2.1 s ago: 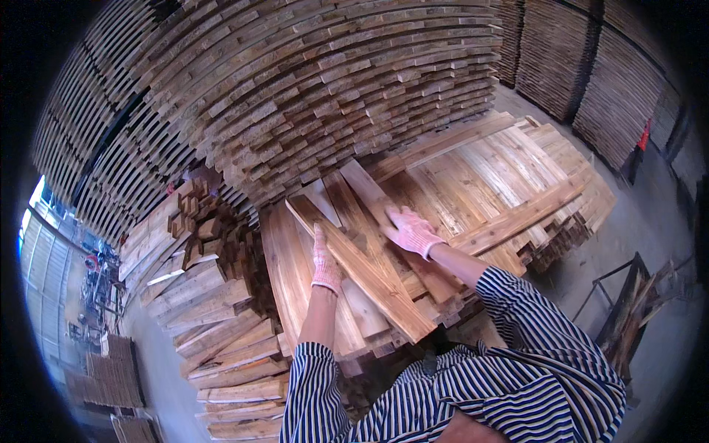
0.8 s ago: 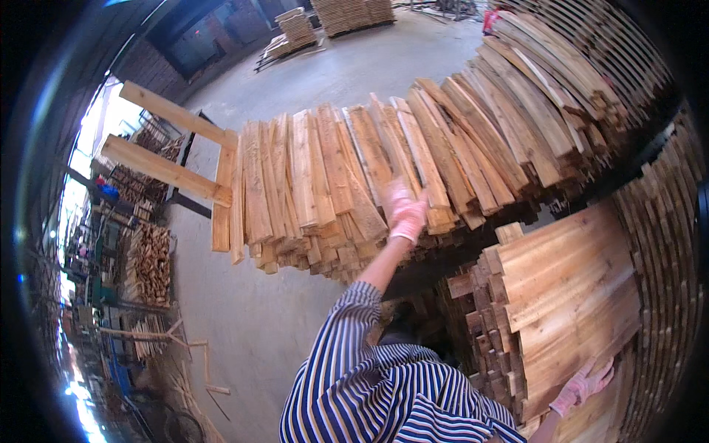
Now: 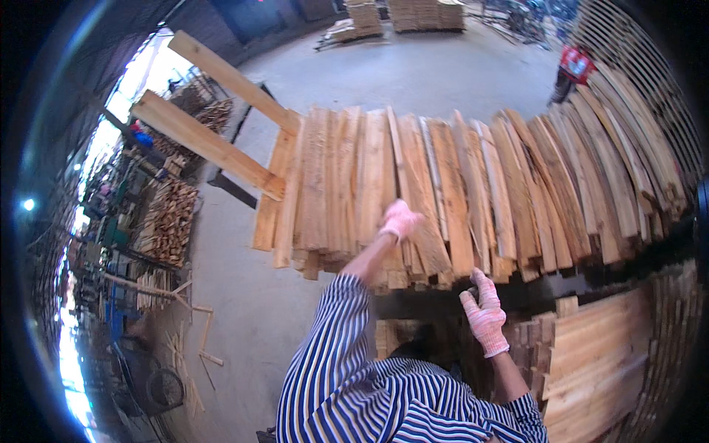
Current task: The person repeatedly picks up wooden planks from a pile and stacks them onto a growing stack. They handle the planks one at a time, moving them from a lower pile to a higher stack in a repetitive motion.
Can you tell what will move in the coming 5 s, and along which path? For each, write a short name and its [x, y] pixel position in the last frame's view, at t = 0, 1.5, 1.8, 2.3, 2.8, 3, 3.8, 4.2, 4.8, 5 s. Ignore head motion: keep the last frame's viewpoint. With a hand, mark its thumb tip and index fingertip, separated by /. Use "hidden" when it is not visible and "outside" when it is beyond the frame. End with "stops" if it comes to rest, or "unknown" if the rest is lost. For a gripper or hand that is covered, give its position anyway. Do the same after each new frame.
bundle of wooden planks: [401, 190] [410, 198] [426, 212] [468, 244] hidden hidden hidden outside outside [583, 436]
left hand: [417, 220]/[405, 215] [404, 223]/[412, 216] [402, 234]/[419, 231] [443, 234]/[459, 230] [631, 268]/[638, 234] [640, 348]/[657, 332] outside outside [606, 415]/[592, 425] [607, 411]/[594, 419]
right hand: [460, 296]/[474, 271] [447, 233]/[445, 225] [446, 276]/[466, 247] [496, 331]/[510, 286] unknown

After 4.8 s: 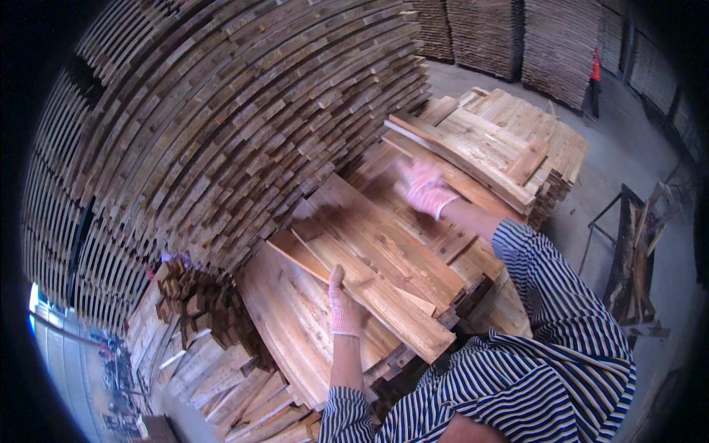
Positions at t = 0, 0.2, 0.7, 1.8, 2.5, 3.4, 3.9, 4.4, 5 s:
bundle of wooden planks: [371, 288] [368, 282] [368, 282] [366, 283] [429, 223] hidden hidden hidden hidden
left hand: [337, 265]/[360, 259] [334, 266]/[355, 259] [337, 266]/[353, 258] [339, 258]/[357, 252] [417, 207]/[431, 205] [493, 242]/[464, 197] outside outside outside
right hand: [400, 186]/[405, 164] [440, 158]/[446, 138] [392, 212]/[391, 198] [428, 190]/[424, 175] [427, 168]/[429, 148] [455, 146]/[446, 137] [390, 182]/[377, 164] outside outside

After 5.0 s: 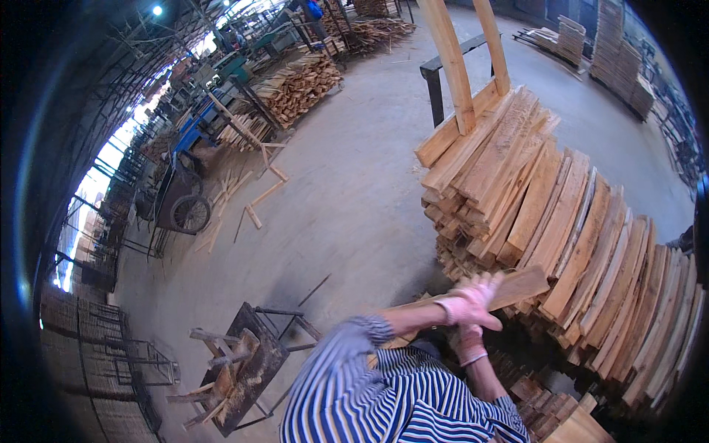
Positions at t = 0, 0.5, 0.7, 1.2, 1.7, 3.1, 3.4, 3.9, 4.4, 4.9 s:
short wood scrap: [487, 293] [366, 235] [263, 145] hidden hidden hidden hidden hidden hidden hidden
wide pale wooden plank: [449, 55] [449, 55] [449, 55] [446, 36] [566, 90] [537, 227] [541, 229] [513, 227] [526, 243] [640, 302]
pale wooden plank: [491, 39] [491, 39] [491, 39] [491, 39] outside [533, 213] [535, 219] [505, 215] [515, 234] [636, 275]
small bunch of wooden planks: hidden hidden hidden hidden hidden [491, 143] [494, 142] [496, 197] [490, 223] [618, 250]
left hand: [490, 317]/[493, 268] [370, 249]/[388, 230] [240, 135]/[227, 122] [427, 10]/[427, 13] [535, 14]/[534, 24] [493, 199]/[495, 155] [479, 183]/[480, 143] [492, 247]/[483, 226] [485, 247]/[485, 252] [612, 284]/[612, 287]
right hand: [466, 308]/[456, 300] [459, 331]/[466, 316] [475, 277]/[485, 258] [464, 242]/[468, 214] [539, 199]/[579, 186] [521, 260]/[526, 255] [520, 279]/[533, 271] [489, 264]/[503, 257] [498, 283]/[513, 277] [551, 376]/[595, 374]

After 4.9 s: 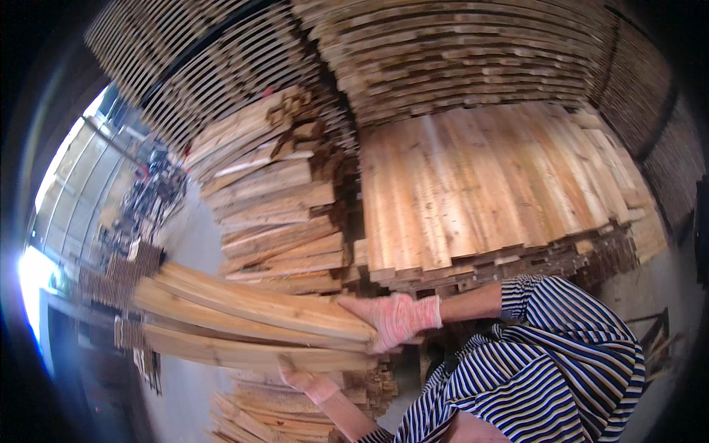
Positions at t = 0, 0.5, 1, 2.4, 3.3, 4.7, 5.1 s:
wide pale wooden plank: [266, 305] [440, 70] [570, 155] hidden hidden hidden hidden
pale wooden plank: [255, 322] [396, 75] [550, 158] hidden hidden hidden hidden
small bunch of wooden planks: [255, 352] [374, 118] [518, 171] [537, 180] [573, 175] [438, 134] [429, 138]
left hand: [277, 354]/[280, 335] [411, 160]/[408, 144] [505, 135]/[506, 127] [526, 141]/[535, 146] [564, 140]/[574, 152] [441, 150]/[433, 133] [438, 134]/[422, 110]
right hand: [374, 350]/[341, 300] [465, 172]/[458, 119] [564, 175]/[571, 147] [604, 156]/[602, 150] [613, 151]/[611, 145] [567, 129]/[547, 113] [563, 125]/[545, 103]

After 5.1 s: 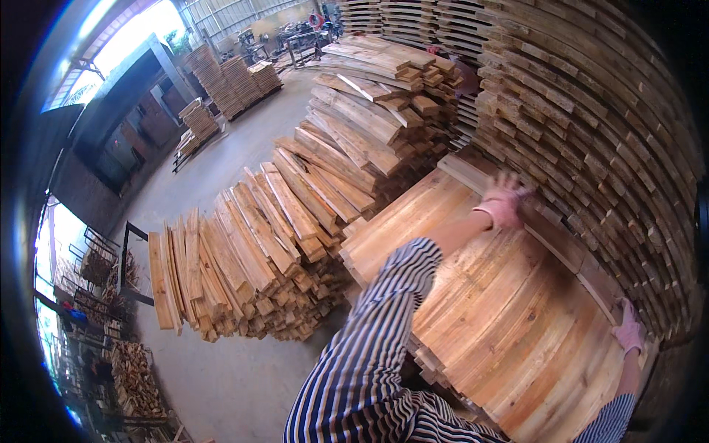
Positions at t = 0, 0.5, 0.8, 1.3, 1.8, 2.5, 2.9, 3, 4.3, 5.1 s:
broad golden wooden plank: [338, 177] [349, 145] [335, 175] [338, 212] [480, 303] [530, 395] [547, 416] [556, 427] stops
narrow golden wooden plank: hidden hidden [332, 142] [351, 171] [365, 187] [454, 312] [444, 295] [447, 298] [458, 294] [458, 294]
left hand: [517, 212]/[527, 180] [379, 168]/[378, 160] [353, 200]/[363, 204] [323, 189]/[310, 174] [304, 208]/[311, 182] [409, 299]/[436, 265] [429, 311]/[442, 266] [430, 309]/[432, 258] [290, 265]/[299, 264] [274, 234]/[278, 223]
right hand: [616, 333]/[627, 298] [537, 330]/[543, 299] [401, 221]/[418, 208] [338, 188]/[328, 202] [488, 375]/[521, 334] outside/[575, 427] [543, 414]/[567, 383] [527, 399]/[551, 362] [276, 239]/[291, 227] [264, 249]/[294, 218]

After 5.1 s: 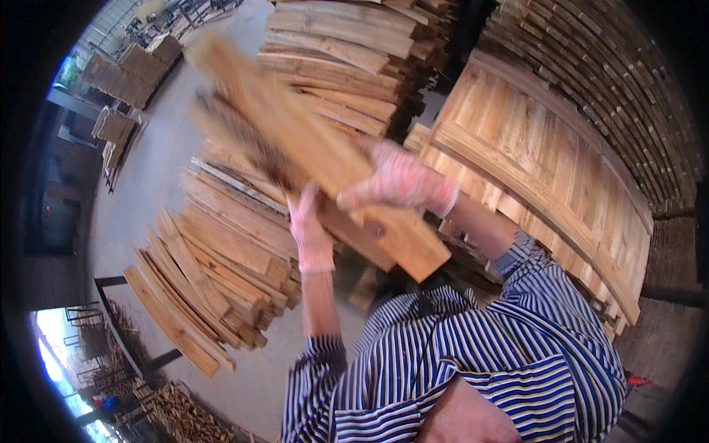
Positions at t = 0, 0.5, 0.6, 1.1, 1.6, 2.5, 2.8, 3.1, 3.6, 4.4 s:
bark-edged wooden planks: [294, 183] outside outside [499, 87] [478, 132] [454, 107] [475, 107] stops
knotted wooden plank: [321, 155] [546, 13] [547, 10] [590, 158] [587, 191] [506, 129] stops
light wooden plank: hidden hidden hidden [607, 147] [592, 191] [602, 200] [604, 193] [555, 173] [530, 153] [530, 153]
left hand: [311, 185]/[299, 170] [538, 59]/[519, 18] [533, 67]/[520, 36] [541, 83]/[531, 71] [518, 127]/[489, 79] [480, 87]/[464, 63] [482, 156]/[486, 104] [492, 170]/[491, 117] [524, 96]/[511, 80] [367, 231]/[361, 222]
right hand: [341, 207]/[342, 150] [559, 105]/[575, 61] [554, 105]/[572, 64] [606, 153]/[591, 135] [585, 185]/[606, 181] [504, 117]/[515, 108] [582, 176]/[601, 166] [544, 150]/[564, 144] [489, 147]/[486, 120] [485, 143]/[485, 107]

